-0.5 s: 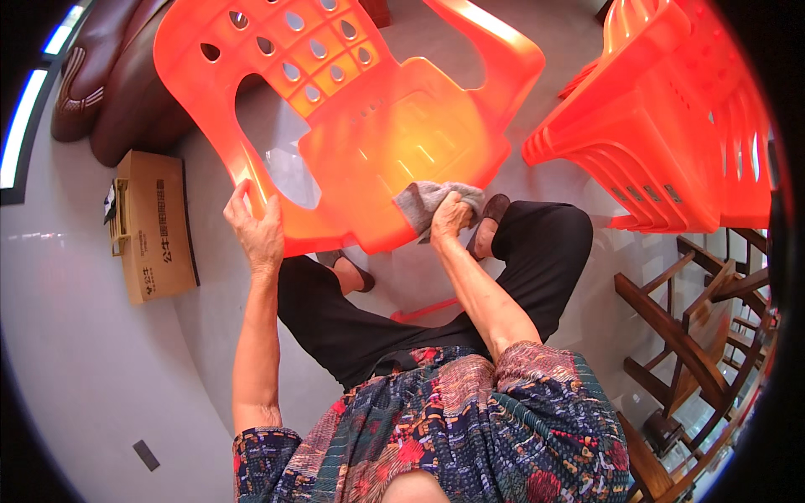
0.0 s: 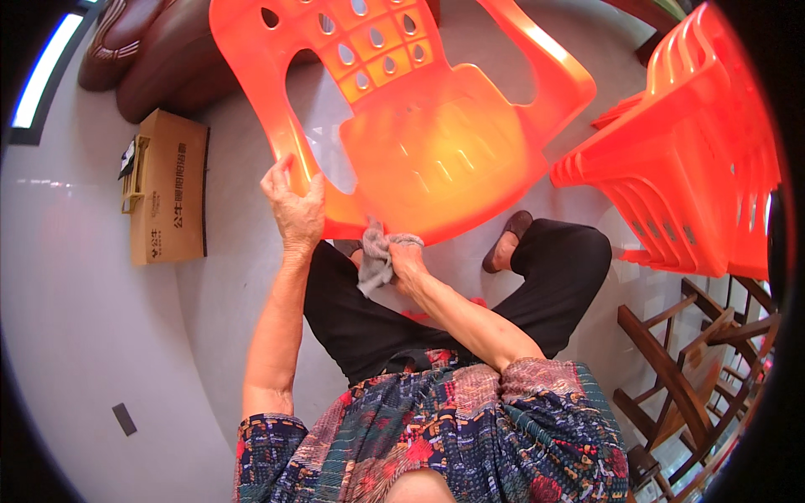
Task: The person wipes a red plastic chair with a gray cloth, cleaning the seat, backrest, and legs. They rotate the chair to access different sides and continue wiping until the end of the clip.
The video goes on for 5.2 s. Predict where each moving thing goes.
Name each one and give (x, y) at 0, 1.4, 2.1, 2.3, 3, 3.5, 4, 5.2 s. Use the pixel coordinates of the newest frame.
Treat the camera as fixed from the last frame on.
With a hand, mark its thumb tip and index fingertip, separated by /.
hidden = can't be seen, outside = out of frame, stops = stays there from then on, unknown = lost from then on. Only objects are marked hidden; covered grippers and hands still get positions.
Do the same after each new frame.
red plastic armchair: (402, 107) (387, 89) (406, 95) (412, 76) (411, 78) outside hidden hidden
gray cloth: (377, 257) (357, 144) (520, 64) (560, 40) (556, 74) outside hidden hidden
left hand: (320, 175)/(291, 155) (326, 187)/(297, 163) (308, 180)/(278, 175) (311, 191)/(287, 181) (325, 217)/(305, 206) (82, 108)/(112, 83) unknown
right hand: (394, 241)/(390, 238) (354, 174)/(353, 152) (521, 70)/(534, 53) (537, 44)/(555, 37) (541, 76)/(556, 70) outside/(661, 8) unknown

